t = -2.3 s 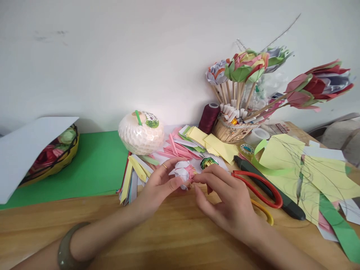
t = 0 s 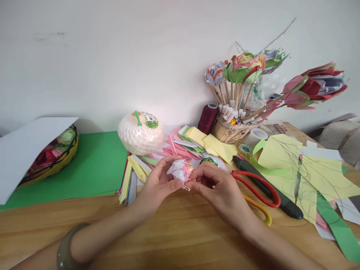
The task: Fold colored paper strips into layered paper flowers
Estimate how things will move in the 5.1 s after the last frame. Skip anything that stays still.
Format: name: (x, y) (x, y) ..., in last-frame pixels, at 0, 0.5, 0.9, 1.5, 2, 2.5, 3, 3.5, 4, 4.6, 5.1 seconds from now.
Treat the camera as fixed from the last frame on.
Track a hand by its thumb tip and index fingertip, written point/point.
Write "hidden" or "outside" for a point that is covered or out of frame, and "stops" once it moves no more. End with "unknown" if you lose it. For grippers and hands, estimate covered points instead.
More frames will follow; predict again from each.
left hand: (185, 178)/(181, 159) (182, 173)/(179, 156) (177, 171)/(176, 153) (175, 175)/(181, 155) (177, 171)/(178, 156) (181, 176)/(185, 157) (182, 175)/(184, 159) (180, 174)/(181, 157) stops
right hand: (186, 181)/(189, 184) (197, 176)/(188, 178) (199, 185)/(186, 174) (202, 186)/(192, 180) (197, 184)/(190, 181) (195, 182)/(191, 188) (198, 181)/(191, 183) (195, 177)/(189, 186) (194, 175)/(191, 185) (193, 179)/(188, 186) (193, 180)/(188, 185)

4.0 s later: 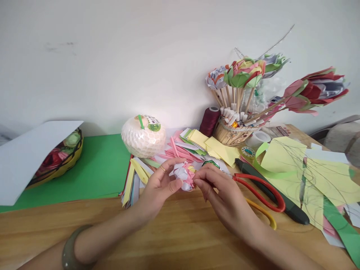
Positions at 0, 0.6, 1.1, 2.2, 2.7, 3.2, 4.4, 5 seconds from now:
left hand: (183, 178)/(183, 161) (182, 178)/(183, 161) (182, 178)/(184, 160) (184, 183)/(184, 164) (188, 189)/(187, 166) (187, 187)/(185, 164) (190, 190)/(183, 162) (186, 185)/(178, 160)
right hand: (196, 178)/(194, 188) (195, 182)/(191, 189) (195, 183)/(191, 188) (193, 184)/(192, 192) (190, 189)/(196, 197) (192, 184)/(193, 192) (200, 189)/(194, 187) (200, 194)/(187, 181)

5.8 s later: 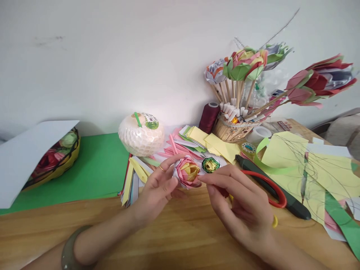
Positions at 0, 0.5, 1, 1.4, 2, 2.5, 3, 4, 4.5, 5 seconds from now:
left hand: (180, 177)/(183, 156) (180, 175)/(178, 150) (184, 183)/(179, 155) (186, 186)/(181, 154) (185, 182)/(182, 155) (185, 181)/(182, 154) (185, 184)/(182, 158) (185, 187)/(183, 161) stops
right hand: (211, 186)/(198, 181) (202, 180)/(195, 177) (197, 181)/(194, 181) (202, 179)/(196, 182) (201, 178)/(193, 181) (202, 177)/(193, 180) (201, 177)/(194, 180) (196, 176)/(197, 185) (196, 178)/(194, 191) (194, 180)/(192, 188)

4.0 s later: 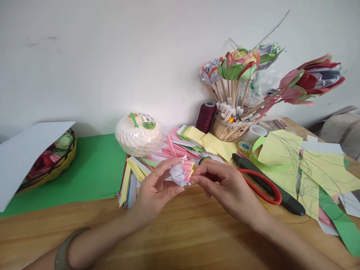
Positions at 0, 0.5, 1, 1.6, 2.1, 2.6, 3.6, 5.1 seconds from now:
pink, white and yellow paper flower: (182, 171) (182, 171) (183, 172) (183, 172) (184, 173) (186, 175) (177, 165) (182, 172)
left hand: (182, 186)/(179, 160) (182, 185)/(178, 158) (182, 187)/(180, 160) (183, 187)/(181, 160) (184, 188)/(182, 161) (186, 189)/(184, 162) (181, 176)/(173, 157) (182, 186)/(180, 157)
right hand: (193, 175)/(193, 184) (193, 177)/(190, 190) (191, 179)/(189, 187) (190, 180)/(191, 188) (191, 180)/(191, 190) (191, 180)/(194, 188) (197, 184)/(185, 173) (198, 182)/(192, 182)

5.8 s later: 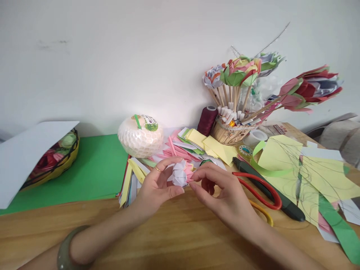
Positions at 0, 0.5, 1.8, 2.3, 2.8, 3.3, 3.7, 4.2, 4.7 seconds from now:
left hand: (183, 189)/(179, 161) (185, 188)/(181, 162) (184, 189)/(180, 162) (185, 190)/(180, 163) (184, 191)/(181, 163) (180, 184)/(184, 163) (183, 189)/(184, 167) (183, 184)/(180, 164) (180, 176)/(173, 160)
right hand: (194, 182)/(191, 185) (200, 183)/(194, 186) (193, 177)/(189, 185) (192, 184)/(190, 192) (192, 182)/(190, 191) (192, 182)/(191, 190) (192, 184)/(192, 191) (193, 180)/(189, 183) (198, 182)/(189, 171)

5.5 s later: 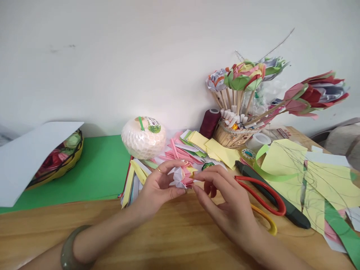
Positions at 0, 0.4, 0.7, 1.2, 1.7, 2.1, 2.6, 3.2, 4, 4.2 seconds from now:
pink, white and yellow paper flower: (183, 177) (185, 183) (186, 182) (187, 182) (189, 182) (183, 182) (182, 173) (183, 173) (182, 192) (184, 189)
left hand: (187, 191)/(183, 165) (186, 191)/(186, 172) (182, 182)/(187, 169) (186, 187)/(190, 171) (175, 170)/(189, 163) (176, 171)/(186, 170) (184, 185)/(183, 158) (186, 188)/(183, 159) (178, 167)/(189, 194) (178, 171)/(191, 182)
right hand: (197, 185)/(192, 183) (195, 188)/(192, 193) (195, 190)/(191, 192) (195, 187)/(192, 189) (198, 191)/(194, 192) (202, 197)/(190, 194) (196, 185)/(198, 188) (191, 181)/(199, 182) (192, 183)/(194, 187) (200, 178)/(197, 178)

